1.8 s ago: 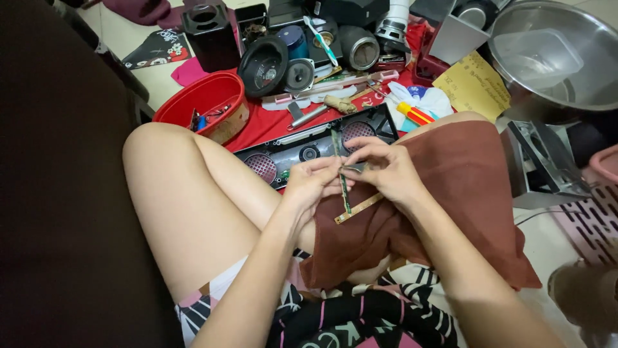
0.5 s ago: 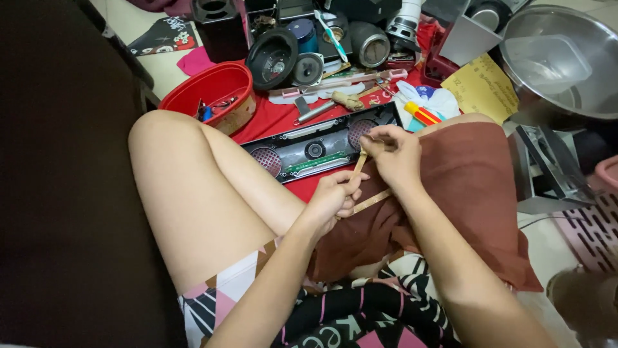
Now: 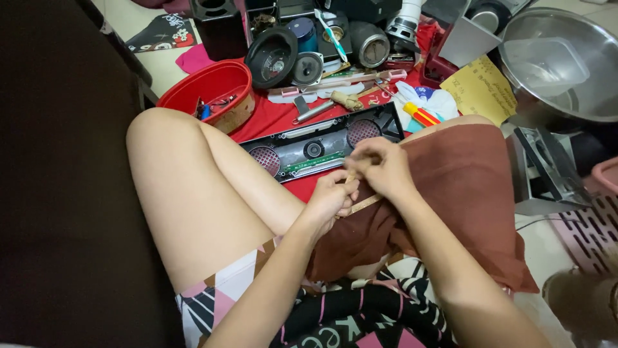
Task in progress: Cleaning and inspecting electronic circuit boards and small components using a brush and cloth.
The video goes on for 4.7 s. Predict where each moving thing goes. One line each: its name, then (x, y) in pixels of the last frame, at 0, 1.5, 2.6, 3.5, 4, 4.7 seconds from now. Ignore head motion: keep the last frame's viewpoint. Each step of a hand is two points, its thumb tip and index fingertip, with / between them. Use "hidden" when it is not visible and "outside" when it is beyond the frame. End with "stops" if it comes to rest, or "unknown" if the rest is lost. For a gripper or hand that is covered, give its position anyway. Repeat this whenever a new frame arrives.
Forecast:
narrow tan and green circuit board strip: (351, 180) (356, 178) (353, 159) (361, 159) (366, 158) (357, 162)
small yellow cleaning pad: (353, 172) (358, 157) (344, 168) (355, 158) (375, 139) (358, 141)
left hand: (357, 181)/(358, 175) (362, 182)/(363, 177) (346, 173)/(348, 178) (353, 168)/(364, 174) (359, 171)/(369, 174) (353, 171)/(365, 175)
right hand: (350, 166)/(351, 157) (356, 150)/(361, 143) (344, 163)/(347, 156) (353, 152)/(358, 147) (378, 133)/(380, 131) (363, 135)/(364, 132)

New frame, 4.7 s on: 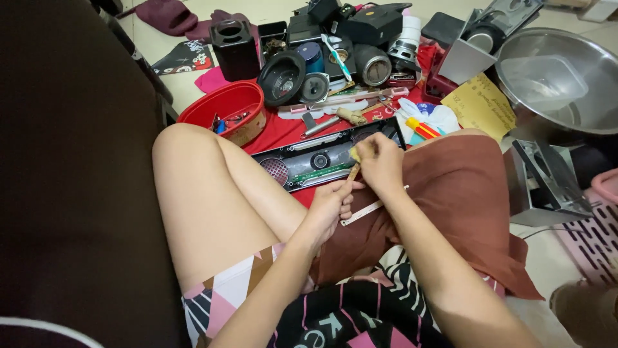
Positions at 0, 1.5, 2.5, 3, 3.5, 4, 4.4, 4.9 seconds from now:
small yellow cleaning pad: (355, 154) (373, 144) (367, 153) (360, 163) (366, 155) (378, 147) stops
left hand: (350, 180)/(361, 184) (344, 176)/(361, 183) (337, 175)/(352, 181) (339, 176)/(353, 182) (348, 178)/(360, 186) stops
right hand: (360, 148)/(360, 146) (366, 140)/(369, 137) (356, 148)/(360, 144) (352, 161)/(349, 158) (360, 151)/(363, 145) (372, 145)/(375, 139) (366, 147)/(368, 143) (372, 145)/(373, 142)

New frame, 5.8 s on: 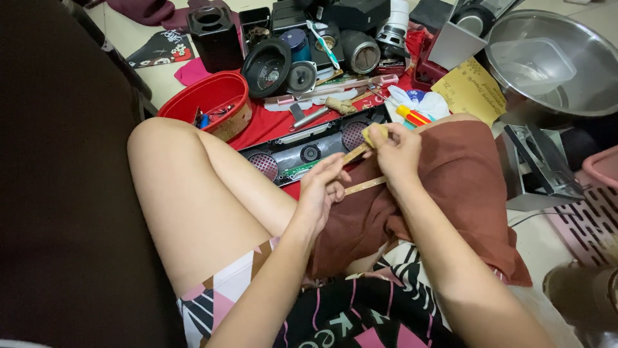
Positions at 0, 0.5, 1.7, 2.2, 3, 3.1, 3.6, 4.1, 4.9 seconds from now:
narrow tan and green circuit board strip: (355, 153) (317, 171) (343, 171) (349, 165) (350, 160) (354, 154) (340, 155) (349, 157) (342, 161)
small yellow cleaning pad: (374, 134) (347, 148) (345, 153) (345, 147) (356, 143) (376, 131) (359, 139) (370, 133) (350, 149)
left hand: (340, 160)/(340, 155) (339, 159)/(342, 166) (324, 156)/(351, 183) (335, 161)/(356, 185) (339, 169)/(351, 185) (337, 166)/(350, 184) (334, 164)/(344, 180) (340, 168)/(350, 184) (326, 157)/(348, 180)
right hand: (375, 127)/(375, 127) (342, 144)/(347, 140) (346, 146)/(350, 143) (344, 142)/(348, 138) (359, 134)/(359, 134) (379, 125)/(379, 128) (364, 131)/(365, 127) (374, 124)/(374, 120) (352, 142)/(351, 139)

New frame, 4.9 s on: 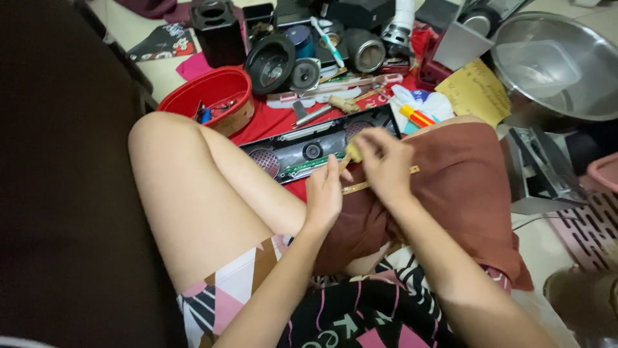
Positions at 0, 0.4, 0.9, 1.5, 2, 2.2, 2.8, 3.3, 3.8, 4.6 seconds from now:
narrow tan and green circuit board strip: (346, 161) (347, 153) (353, 161) (347, 160) (349, 149) (338, 152) (342, 154) (349, 161) (344, 164) (341, 171)
small yellow cleaning pad: (354, 150) (339, 163) (361, 137) (352, 149) (368, 131) (335, 166) (343, 159) (361, 133) (349, 147) (343, 148)
left hand: (330, 157)/(351, 181) (330, 158)/(344, 188) (338, 161)/(354, 184) (341, 166)/(351, 176) (337, 162)/(346, 170) (329, 162)/(337, 169) (330, 164)/(337, 175) (337, 169)/(345, 178) (335, 167)/(344, 178) (329, 159)/(348, 169)
right hand: (356, 143)/(355, 140) (339, 155)/(339, 151) (368, 130)/(367, 125) (355, 144)/(354, 137) (373, 132)/(379, 132) (337, 165)/(341, 161) (353, 153)/(351, 152) (367, 128)/(372, 130) (350, 144)/(358, 143) (345, 147)/(353, 146)

